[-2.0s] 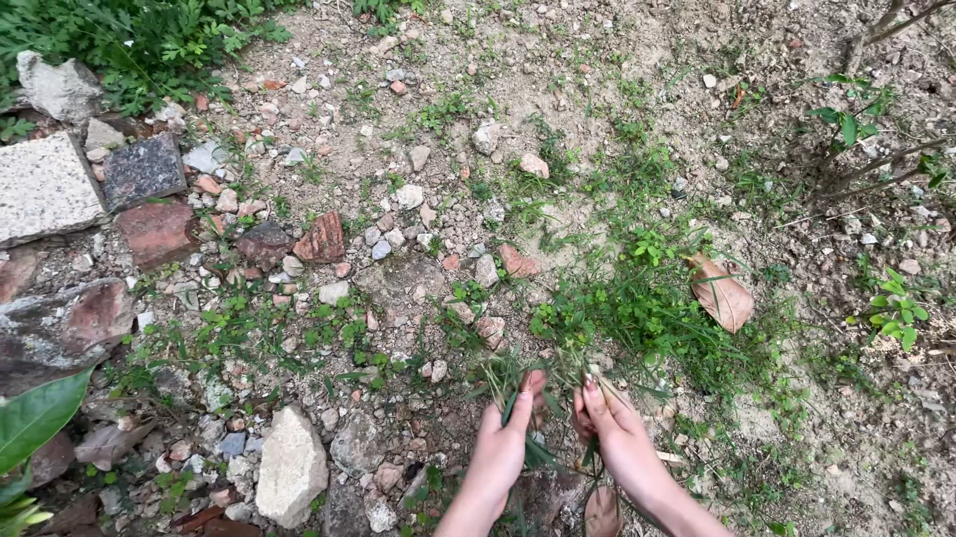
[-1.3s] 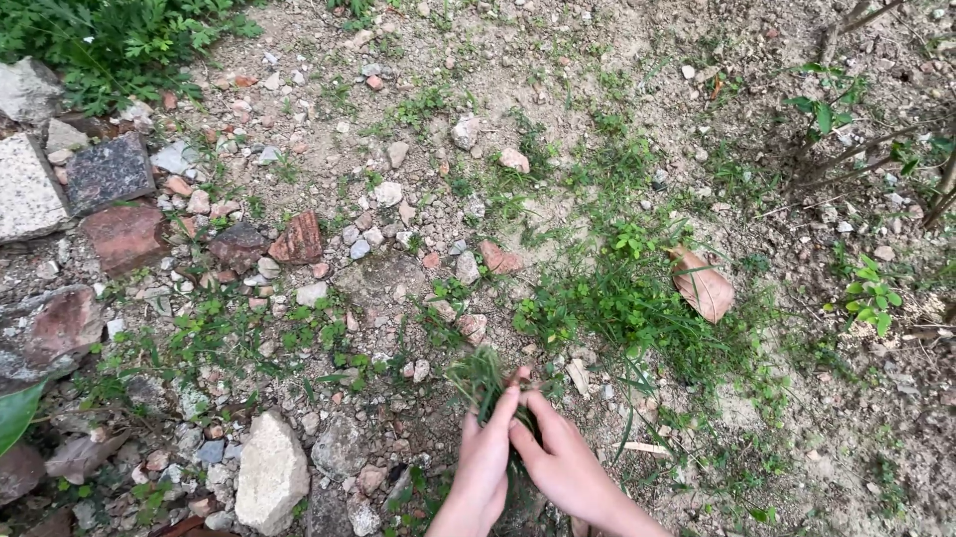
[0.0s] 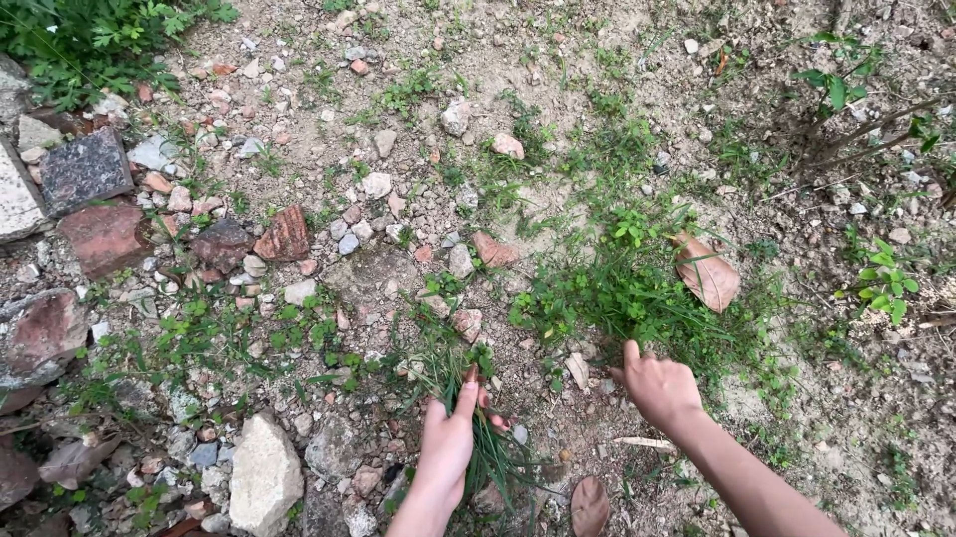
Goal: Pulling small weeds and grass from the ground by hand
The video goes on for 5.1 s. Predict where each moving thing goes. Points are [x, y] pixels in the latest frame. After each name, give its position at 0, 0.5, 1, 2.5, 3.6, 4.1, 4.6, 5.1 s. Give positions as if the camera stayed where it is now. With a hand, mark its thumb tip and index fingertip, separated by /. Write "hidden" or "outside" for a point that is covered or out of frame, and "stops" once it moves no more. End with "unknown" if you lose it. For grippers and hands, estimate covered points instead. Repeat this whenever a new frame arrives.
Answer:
bunch of green grass and weeds: [468, 413] [485, 415] [519, 427] [476, 407] [489, 408] [497, 404] [520, 404] [522, 411]
left hand: [472, 384]/[472, 397] [494, 390]/[499, 403] [549, 391]/[548, 388] [486, 388]/[500, 400] [505, 403]/[504, 400] [507, 389]/[524, 384] [531, 360]/[543, 392] [551, 387]/[556, 380]
right hand: [611, 373]/[633, 341] [624, 371]/[633, 393] [547, 414]/[545, 422] [601, 333]/[613, 309] [588, 316]/[606, 318] [624, 314]/[622, 335] [598, 334]/[584, 356] [561, 388]/[550, 393]

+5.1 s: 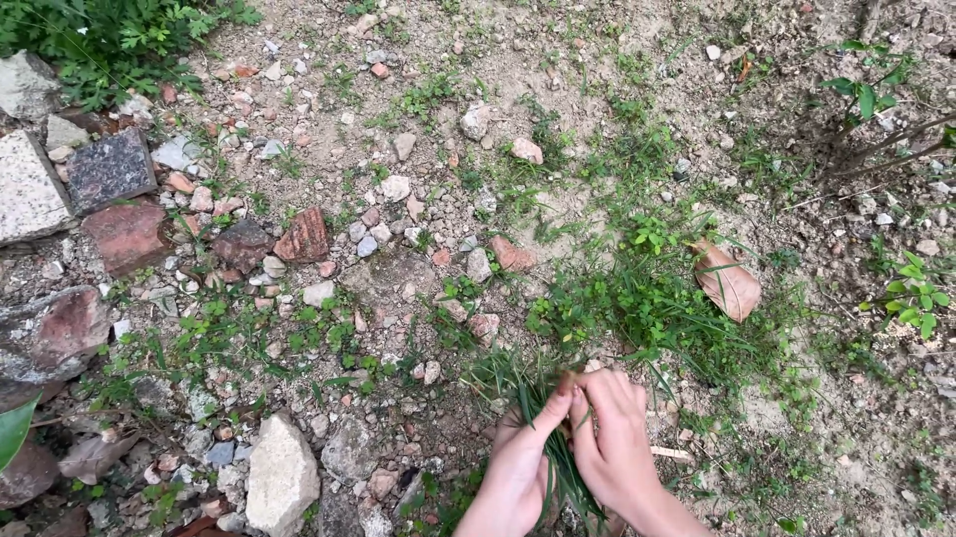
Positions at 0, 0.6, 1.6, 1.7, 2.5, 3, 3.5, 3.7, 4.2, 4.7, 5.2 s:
bunch of green grass and weeds: [538, 418] [511, 408] [501, 399] [501, 398] [495, 402] [498, 401] [503, 402] [511, 405] [585, 398] [552, 399] [515, 393]
left hand: [567, 395]/[572, 387] [528, 381]/[542, 388] [512, 375]/[522, 379] [511, 376]/[518, 381] [506, 382]/[513, 391] [510, 381]/[516, 388] [521, 379]/[527, 387] [528, 378]/[535, 385] [619, 388]/[619, 380] [570, 385]/[576, 381] [514, 371]/[524, 367]
right hand: [578, 396]/[565, 401] [581, 421]/[562, 381] [614, 319]/[635, 307] [614, 310]/[635, 297] [629, 312]/[638, 323] [628, 326]/[632, 333] [661, 321]/[664, 336] [689, 314]/[686, 336] [609, 383]/[612, 407] [567, 426]/[572, 408] [636, 386]/[618, 382]

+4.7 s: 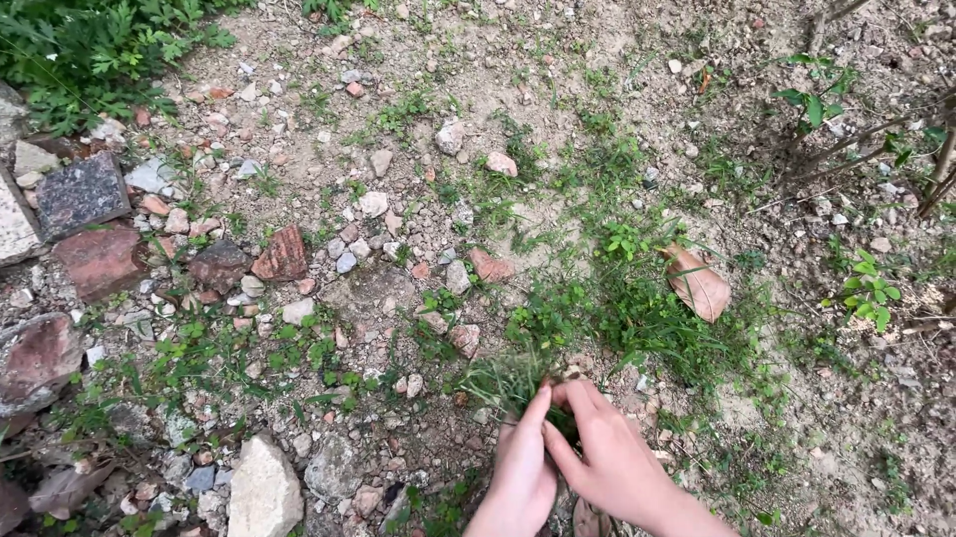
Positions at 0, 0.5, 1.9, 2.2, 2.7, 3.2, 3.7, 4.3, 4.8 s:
bunch of green grass and weeds: [530, 403] [495, 399] [522, 395] [519, 398] [521, 398] [535, 398] [577, 397] [530, 399] [518, 378]
left hand: [548, 389]/[553, 385] [493, 377]/[504, 373] [520, 359]/[536, 360] [517, 363]/[533, 367] [521, 365]/[535, 367] [535, 364]/[553, 362] [601, 356]/[599, 363] [536, 362]/[529, 376] [524, 351]/[549, 371]
right hand: [545, 429]/[550, 411] [611, 387]/[594, 384] [605, 319]/[637, 311] [645, 324]/[634, 318] [632, 316]/[625, 326] [637, 331]/[643, 351] [603, 383]/[607, 381] [651, 374]/[649, 368] [681, 293]/[672, 307]

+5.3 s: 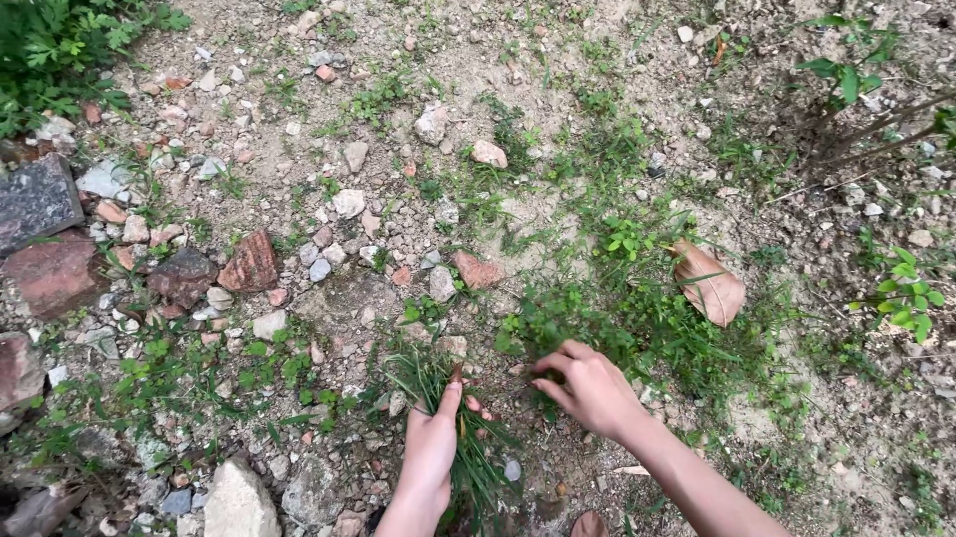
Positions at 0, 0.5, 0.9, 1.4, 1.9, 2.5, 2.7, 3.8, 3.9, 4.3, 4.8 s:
bunch of green grass and weeds: [451, 413] [442, 412] [442, 413] [443, 423] [495, 434] [489, 440] [508, 443] [492, 432] stops
left hand: [453, 382]/[458, 394] [441, 386]/[441, 395] [440, 390]/[443, 397] [443, 396]/[432, 405] [527, 404]/[524, 395] [520, 416]/[499, 429] [539, 418]/[545, 408] [504, 404]/[515, 405] [505, 406]/[516, 407] [504, 401]/[504, 416] [502, 403]/[513, 405]
right hand: [539, 386]/[539, 370] [533, 358]/[569, 344] [553, 355]/[558, 372] [549, 371]/[541, 387] [538, 418]/[542, 420] [600, 359]/[591, 381] [592, 359]/[592, 388] [598, 378]/[603, 357] [594, 366]/[619, 360] [608, 362]/[602, 375] [601, 337]/[587, 345]

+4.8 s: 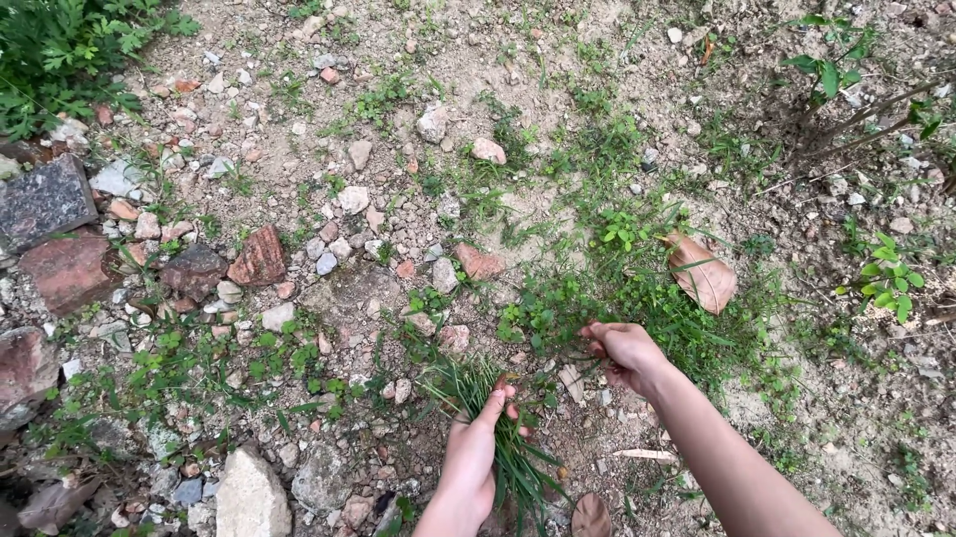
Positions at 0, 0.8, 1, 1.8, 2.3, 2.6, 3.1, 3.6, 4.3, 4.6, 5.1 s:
bunch of green grass and weeds: [491, 418] [491, 422] [488, 423] [501, 418] [507, 417] [540, 424] [539, 426] [520, 419] [512, 422] [515, 420] [557, 405]
left hand: [501, 391]/[512, 394] [501, 391]/[516, 393] [497, 390]/[511, 392] [507, 387]/[523, 389] [518, 375]/[500, 407] [568, 403]/[560, 394] [570, 416]/[559, 420] [544, 401]/[531, 407] [534, 401]/[524, 410] [535, 398]/[534, 409] [591, 382]/[584, 394]
right hand: [597, 328]/[583, 336] [594, 315]/[584, 330] [594, 324]/[586, 331] [606, 336]/[597, 344] [594, 365]/[589, 378] [567, 395]/[555, 394] [566, 388]/[558, 390] [610, 344]/[632, 320] [640, 336]/[635, 331] [651, 328]/[641, 318] [629, 373]/[607, 359]

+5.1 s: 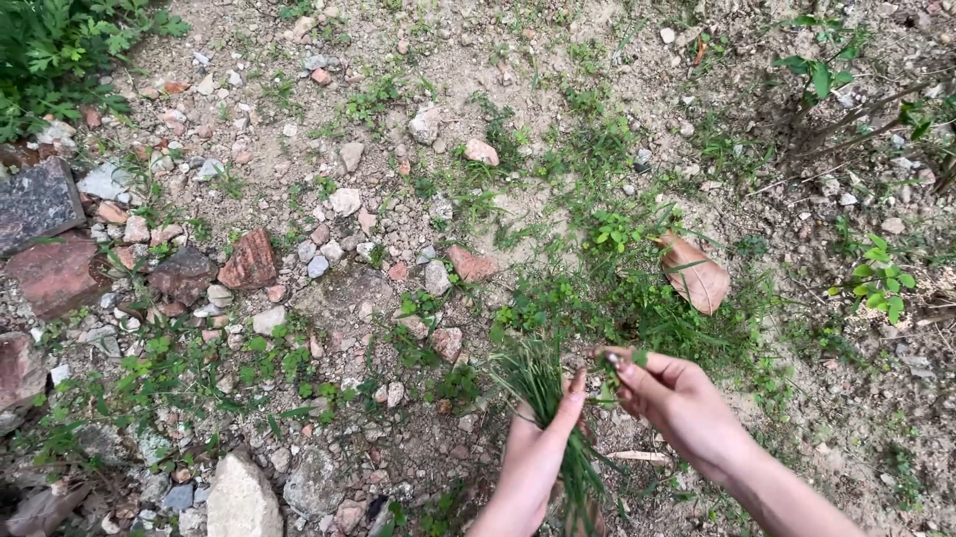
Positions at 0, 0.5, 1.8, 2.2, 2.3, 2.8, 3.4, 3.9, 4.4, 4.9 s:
bunch of green grass and weeds: [550, 406] [560, 415] [525, 394] [515, 392] [513, 393] [516, 394] [517, 412] [514, 413] [553, 412] [654, 437]
left hand: [583, 382]/[577, 395] [577, 394]/[580, 388] [545, 394]/[510, 389] [534, 383]/[480, 381] [534, 384]/[480, 381] [534, 386]/[474, 382] [536, 401]/[480, 397] [533, 404]/[479, 400] [578, 404]/[583, 392] [666, 415]/[658, 409]
right hand: [622, 373]/[600, 359] [598, 413]/[574, 373] [684, 349]/[687, 322] unknown

